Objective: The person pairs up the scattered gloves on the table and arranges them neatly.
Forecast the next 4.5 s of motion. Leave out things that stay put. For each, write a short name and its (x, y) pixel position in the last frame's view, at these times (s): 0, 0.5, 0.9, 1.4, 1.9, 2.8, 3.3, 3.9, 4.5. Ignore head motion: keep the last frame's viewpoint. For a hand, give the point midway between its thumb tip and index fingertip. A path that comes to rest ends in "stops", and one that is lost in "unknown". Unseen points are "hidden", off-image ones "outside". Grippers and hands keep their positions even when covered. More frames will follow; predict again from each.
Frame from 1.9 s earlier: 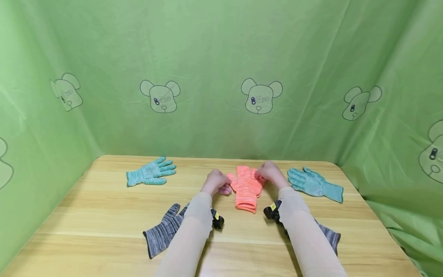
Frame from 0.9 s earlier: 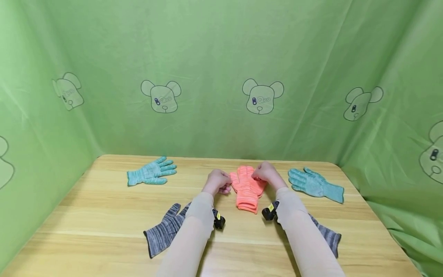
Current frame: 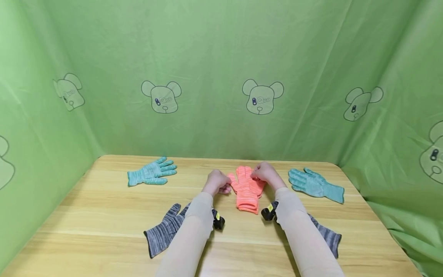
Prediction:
left hand: (241, 182) (247, 176) (250, 176) (250, 177) (247, 176) (247, 175) (246, 171) (242, 162) (234, 160)
right hand: (263, 175) (266, 176) (272, 177) (274, 179) (274, 179) (276, 178) (280, 175) (285, 173) (291, 174)

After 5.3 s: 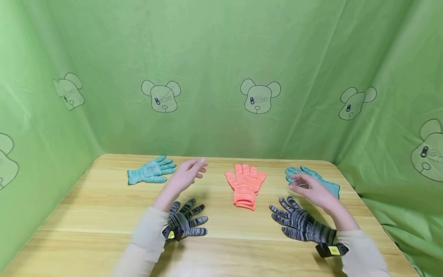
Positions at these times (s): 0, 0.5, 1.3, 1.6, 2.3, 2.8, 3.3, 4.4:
gray striped knit glove: (181, 224) (181, 224) (181, 224) (181, 224) (181, 224) (174, 226) (176, 223) (186, 204)
left hand: (217, 161) (208, 164) (190, 181) (190, 195) (188, 216) (182, 223) (182, 222) (198, 203)
right hand: (298, 181) (304, 184) (306, 200) (306, 207) (305, 211) (305, 213) (306, 220) (304, 217)

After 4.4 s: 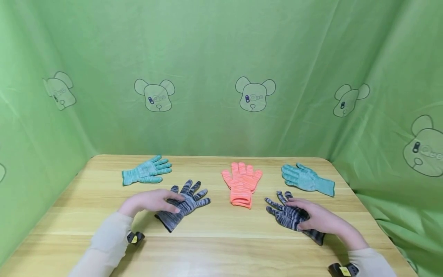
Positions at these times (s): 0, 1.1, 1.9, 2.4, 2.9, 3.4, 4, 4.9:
gray striped knit glove: (182, 205) (194, 194) (196, 189) stops
gray striped knit glove: (295, 217) (294, 217) (295, 217) (294, 211) (293, 203) (288, 197) (279, 191) (258, 185)
left hand: (194, 203) (200, 195) (203, 188) (202, 186) unknown
right hand: (300, 215) (300, 215) (299, 214) (299, 207) (296, 199) (291, 191) (283, 185) (264, 179)

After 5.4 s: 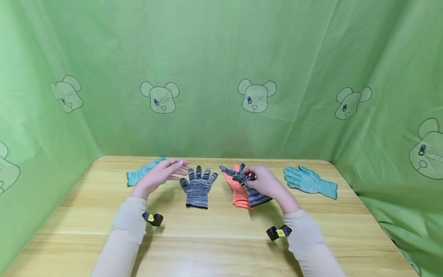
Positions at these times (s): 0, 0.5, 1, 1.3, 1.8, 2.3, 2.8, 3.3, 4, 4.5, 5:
gray striped knit glove: (248, 183) (236, 180) (225, 179) (219, 178) (214, 179) (210, 179) (207, 179) (207, 179) (205, 179) (205, 180) (200, 181)
left hand: (197, 162) (199, 158) (200, 159) (202, 160) (207, 169) (209, 168) (208, 167) (207, 170) (209, 175) (208, 172) (204, 171)
right hand: (254, 177) (242, 174) (231, 172) (227, 172) (221, 172) (219, 172) (217, 171) stops

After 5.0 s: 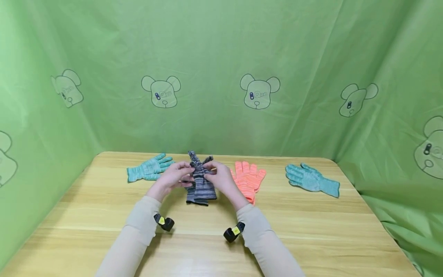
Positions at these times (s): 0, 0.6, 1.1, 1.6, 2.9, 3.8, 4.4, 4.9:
left hand: (205, 169) (203, 170) (200, 170) (198, 172) (197, 173) (199, 175) (194, 178) (196, 178)
right hand: (215, 170) (215, 172) (216, 174) (216, 176) (218, 181) stops

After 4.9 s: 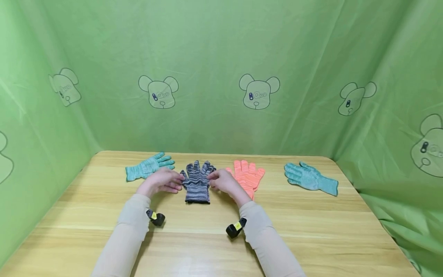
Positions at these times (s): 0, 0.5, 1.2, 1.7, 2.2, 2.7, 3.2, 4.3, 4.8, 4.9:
left hand: (195, 177) (196, 177) (199, 183) (198, 183) (197, 177) (199, 168) stops
right hand: (219, 180) (219, 182) (216, 188) (218, 188) (224, 176) (222, 170) (220, 172) stops

